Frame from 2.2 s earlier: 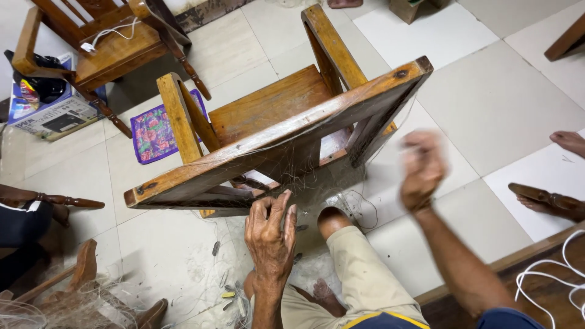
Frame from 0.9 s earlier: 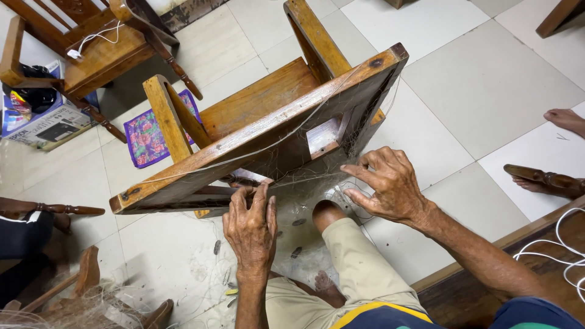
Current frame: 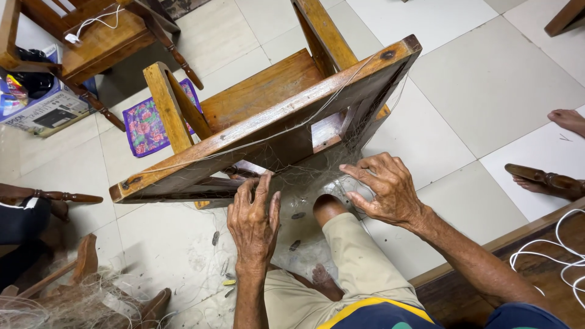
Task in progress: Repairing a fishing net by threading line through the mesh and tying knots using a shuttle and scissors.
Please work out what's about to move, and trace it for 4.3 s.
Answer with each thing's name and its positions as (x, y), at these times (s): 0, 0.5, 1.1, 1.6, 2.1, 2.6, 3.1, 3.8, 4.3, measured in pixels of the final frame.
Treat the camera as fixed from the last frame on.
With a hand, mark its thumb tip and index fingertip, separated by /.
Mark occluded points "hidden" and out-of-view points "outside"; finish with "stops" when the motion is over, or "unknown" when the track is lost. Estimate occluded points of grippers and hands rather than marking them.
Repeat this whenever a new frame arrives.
translucent nylon fishing net: (306, 175) (309, 175) (303, 172) (298, 169) (296, 166) (297, 168) (280, 189) (290, 181) (290, 181)
left hand: (277, 191)/(270, 172) (280, 190)/(274, 174) (277, 188)/(273, 175) (273, 186)/(269, 171) (270, 184)/(263, 170) (269, 183)/(263, 169) (267, 207)/(260, 190) outside outside
right hand: (347, 190)/(343, 170) (349, 189)/(345, 169) (338, 186)/(334, 165) (331, 173)/(325, 154) (332, 166)/(327, 147) (344, 169)/(340, 152) (335, 203)/(330, 194) (304, 245)/(299, 240) (295, 267)/(290, 263)

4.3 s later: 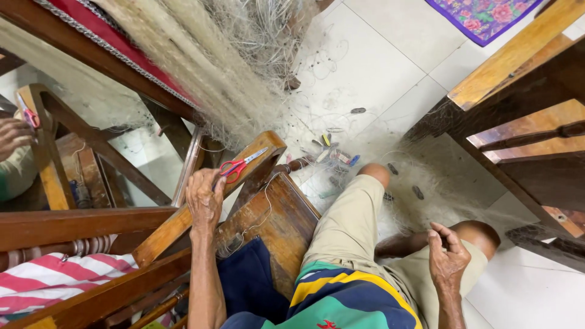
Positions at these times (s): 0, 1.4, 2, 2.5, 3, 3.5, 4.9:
red-handled scissors: (239, 164) (251, 150) (359, 193) (575, 279) outside outside outside
translucent nylon fishing net: (439, 178) (439, 178) (439, 178) (439, 178) (439, 178) outside outside
left hand: (222, 178)/(219, 170) (248, 160)/(242, 150) (292, 149)/(293, 152) (549, 249)/(539, 249) outside outside outside
right hand: (434, 230)/(433, 223) (426, 238)/(426, 230) (434, 233)/(433, 224) (527, 296)/(497, 252) (563, 314)/(569, 288) outside outside

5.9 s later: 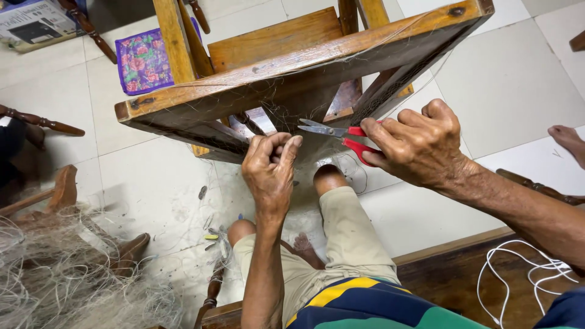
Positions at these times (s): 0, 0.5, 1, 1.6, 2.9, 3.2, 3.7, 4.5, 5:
red-handled scissors: (346, 135) (339, 135) (345, 167) (335, 155) (342, 186) (372, 177) (377, 186) (361, 196) (359, 203)
translucent nylon fishing net: (291, 137) (285, 138) (284, 139) (281, 143) (286, 143) (300, 142) (310, 141) (295, 139) (290, 151)
left hand: (296, 138)/(291, 139) (284, 138)/(285, 141) (280, 142)/(281, 144) (276, 146)/(278, 149) (258, 157)/(260, 160) (283, 166)/(285, 167) (312, 177)/(312, 176) (310, 184)/(311, 183) (292, 196)/(295, 197)
right hand: (348, 137)/(375, 126) (353, 139)/(364, 125) (363, 191)/(358, 175) (348, 176)/(345, 164) (359, 209)/(359, 185) (384, 204)/(372, 182) (385, 207)/(374, 188) (370, 214)/(357, 201) (365, 224)/(353, 207)

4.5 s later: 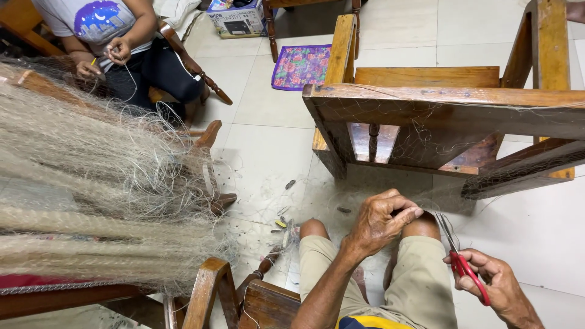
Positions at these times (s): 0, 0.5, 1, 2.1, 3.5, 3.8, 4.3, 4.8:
red-handled scissors: (456, 257) (454, 260) (460, 255) (480, 234) (473, 187) (474, 184) (466, 179) (468, 179)
translucent nylon fishing net: (416, 169) (405, 178) (405, 175) (449, 154) stops
left hand: (419, 211)/(419, 211) (395, 214)/(396, 217) (407, 264)/(405, 266) (497, 124)/(492, 122) (469, 134)/(471, 132) (470, 134)/(471, 133) stops
right hand: (458, 280)/(449, 261) (452, 284)/(444, 262) (457, 281)/(449, 262) (472, 257)/(458, 241) (465, 203)/(455, 200) (463, 202)/(457, 196) (453, 195)/(458, 189) (452, 197)/(459, 187)

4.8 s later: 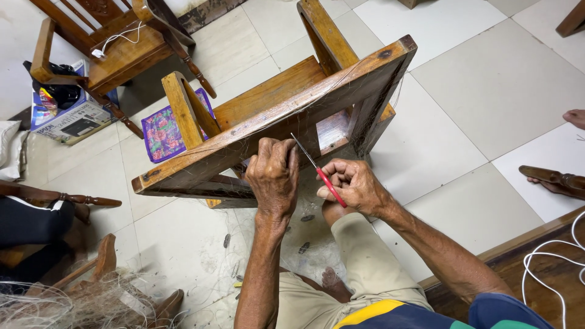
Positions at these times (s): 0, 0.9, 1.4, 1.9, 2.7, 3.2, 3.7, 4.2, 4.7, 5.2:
red-handled scissors: (320, 171) (316, 170) (345, 170) (345, 171) (344, 165) (339, 162) (337, 146) (330, 140) stops
left hand: (293, 145)/(293, 144) (288, 149)/(288, 148) (298, 137)/(296, 133) (288, 123)/(289, 125) (286, 123)/(290, 130) (289, 128)/(291, 129) (292, 127)/(292, 127) (291, 129)/(292, 129) (291, 130)/(293, 132) (296, 130)/(298, 134)
right hand: (318, 192)/(319, 180) (314, 190)/(321, 181) (337, 192)/(340, 177) (337, 196)/(342, 180) (337, 188)/(343, 175) (338, 186)/(342, 173) (339, 169)/(348, 150) (336, 165)/(347, 142) stops

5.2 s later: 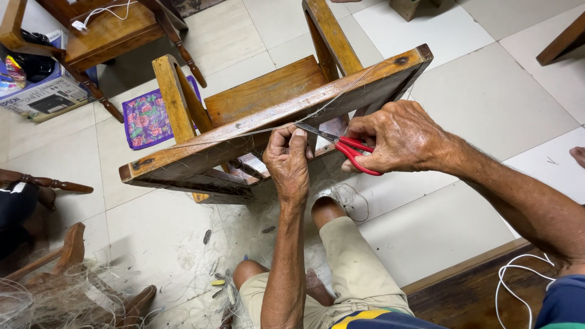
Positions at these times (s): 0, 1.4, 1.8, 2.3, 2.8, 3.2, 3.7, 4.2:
red-handled scissors: (339, 142) (345, 144) (343, 142) (345, 142) (345, 139) (352, 140) (368, 154) (330, 174)
translucent nylon fishing net: (297, 151) (295, 153) (294, 154) (289, 157) (289, 158) (285, 159) (270, 176) (271, 170)
left hand: (303, 129)/(304, 134) (299, 131)/(301, 134) (300, 131)/(302, 134) (299, 134)/(302, 138) (299, 136)/(301, 138) (302, 140)/(305, 142) (278, 203)/(282, 198) (266, 175)/(253, 165)
right hand: (345, 167)/(359, 145) (354, 169)/(366, 143) (353, 165)/(364, 141) (355, 166)/(366, 140) (354, 168)/(368, 139) (364, 170)/(368, 136) (381, 184)/(380, 150) (322, 200)/(320, 173)

